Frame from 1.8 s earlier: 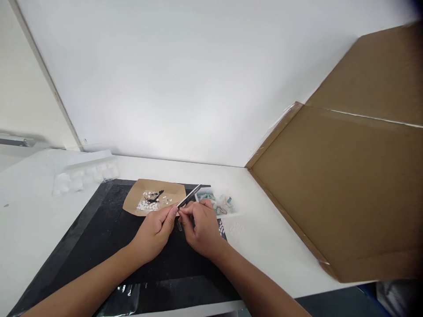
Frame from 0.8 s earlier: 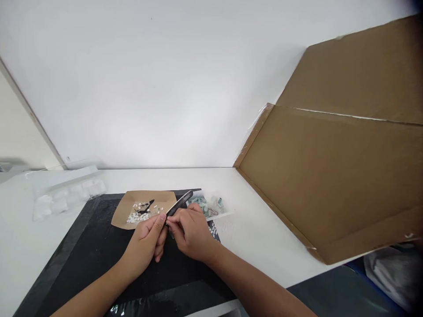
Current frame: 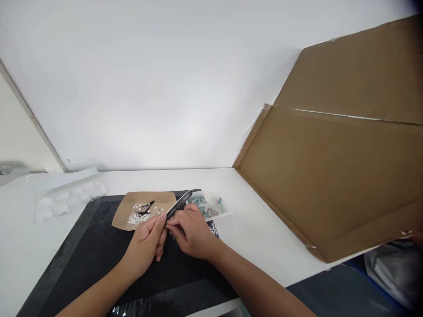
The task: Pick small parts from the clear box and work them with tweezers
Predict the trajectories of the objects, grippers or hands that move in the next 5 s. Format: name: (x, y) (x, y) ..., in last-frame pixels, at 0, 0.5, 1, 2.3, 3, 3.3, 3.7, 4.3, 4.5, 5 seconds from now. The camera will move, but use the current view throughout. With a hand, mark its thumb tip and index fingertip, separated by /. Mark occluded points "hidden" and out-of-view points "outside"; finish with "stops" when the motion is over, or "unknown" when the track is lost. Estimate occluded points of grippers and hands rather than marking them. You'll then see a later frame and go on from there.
black curved sanding file: (175, 208) (175, 208) (174, 207) (128, 196) (133, 197) (136, 198) (142, 200) (144, 201) (148, 202) (157, 205)
left hand: (166, 215)/(164, 235) (167, 215)/(164, 234) (166, 216)/(164, 234) (130, 198)/(136, 196) (133, 200)/(141, 195) (135, 200)/(145, 194) (141, 201)/(151, 197) (144, 202)/(152, 198) (148, 203)/(156, 201) (157, 207)/(162, 209)
right hand: (170, 225)/(171, 227) (173, 220)/(173, 222) (174, 218)/(174, 220) (231, 188)/(218, 184) (236, 188)/(220, 180) (230, 187)/(219, 184) (208, 189)/(204, 193) (207, 192)/(204, 193) (202, 195)/(203, 194) (187, 212)/(189, 219)

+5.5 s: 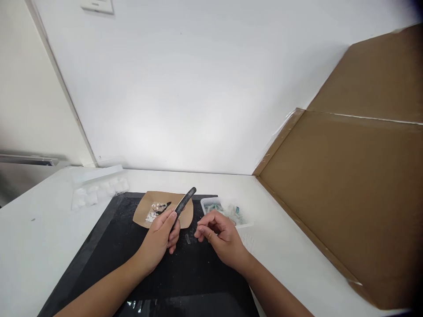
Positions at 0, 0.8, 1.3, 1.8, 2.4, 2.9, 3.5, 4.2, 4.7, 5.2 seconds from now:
black curved sanding file: (180, 208) (195, 215) (194, 217) (194, 215) stops
left hand: (181, 211)/(181, 220) (189, 224)/(190, 241) (189, 221)/(192, 238) (185, 219)/(190, 236) (185, 218)/(187, 237) (185, 217)/(183, 236) stops
right hand: (200, 224)/(200, 227) (195, 228)/(194, 231) (195, 226)/(194, 231) (195, 224)/(194, 229) (192, 224)/(191, 231) (192, 222)/(192, 231) (193, 219)/(193, 226) (193, 216)/(194, 221) (192, 218)/(193, 225) (194, 216)/(195, 222)

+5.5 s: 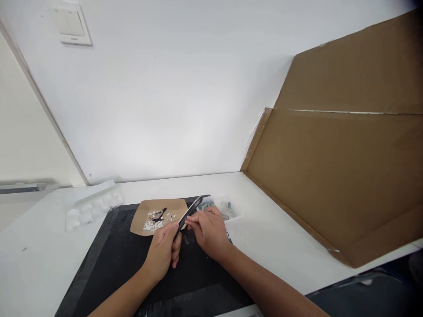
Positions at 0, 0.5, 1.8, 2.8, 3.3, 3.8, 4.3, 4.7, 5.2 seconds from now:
left hand: (180, 223)/(182, 237) (182, 223)/(182, 238) (183, 224)/(184, 239) (179, 224)/(184, 238) (176, 222)/(179, 240) (180, 225)/(180, 243) (183, 227)/(179, 248) (181, 226)/(182, 242) (180, 226)/(185, 238)
right hand: (191, 219)/(191, 223) (192, 218)/(193, 220) (190, 223)/(191, 225) (191, 223)/(190, 225) (187, 227)/(185, 230) (195, 218)/(193, 221) (199, 214)/(198, 216) stops

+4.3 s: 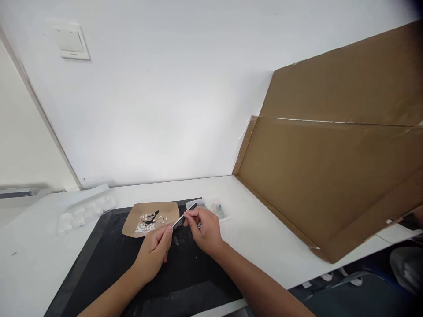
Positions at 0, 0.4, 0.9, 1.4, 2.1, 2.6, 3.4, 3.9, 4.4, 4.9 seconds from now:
left hand: (172, 226)/(169, 247) (170, 225)/(172, 241) (170, 224)/(175, 237) (171, 225)/(171, 243) (171, 224)/(174, 240) (171, 225)/(178, 236) (172, 226)/(182, 231) (172, 226)/(180, 235) (171, 224)/(176, 237) (171, 223)/(176, 238)
right hand: (188, 214)/(187, 216) (189, 213)/(188, 215) (189, 213)/(188, 216) (188, 214)/(187, 217) (185, 217)/(185, 218) (185, 217)/(185, 219) (195, 208)/(195, 209) (192, 210)/(192, 212) (182, 221)/(182, 224) (180, 224)/(179, 226)

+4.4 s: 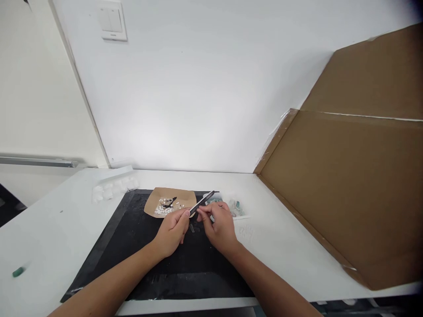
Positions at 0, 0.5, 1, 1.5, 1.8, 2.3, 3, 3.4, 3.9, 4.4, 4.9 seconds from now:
left hand: (190, 211)/(194, 224) (191, 210)/(193, 224) (191, 210)/(194, 223) (191, 211)/(195, 225) (192, 212)/(199, 219) (192, 212)/(197, 226) (193, 212)/(193, 227) (192, 212)/(200, 217) stops
right hand: (202, 209)/(201, 212) (199, 212)/(198, 214) (200, 210)/(200, 214) (202, 210)/(202, 214) (212, 201)/(212, 203) (200, 214)/(200, 215) (212, 202)/(212, 203) (217, 198)/(218, 207) (216, 198)/(215, 199) (206, 206)/(206, 211) (201, 212)/(202, 216)

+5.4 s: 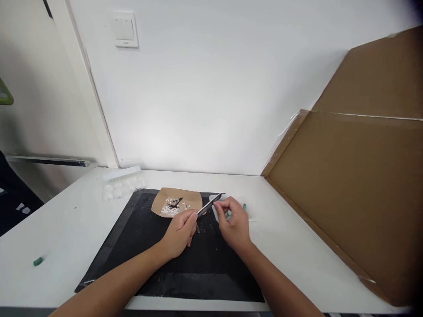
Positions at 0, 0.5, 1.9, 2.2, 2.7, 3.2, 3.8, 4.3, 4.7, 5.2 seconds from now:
right hand: (216, 204)/(216, 208) (223, 199)/(223, 204) (220, 201)/(220, 205) (214, 207)/(215, 211) (221, 201)/(221, 204) (207, 214)/(207, 218) (206, 215)/(205, 218) (212, 207)/(212, 211) (218, 202)/(218, 205) (218, 202)/(218, 205)

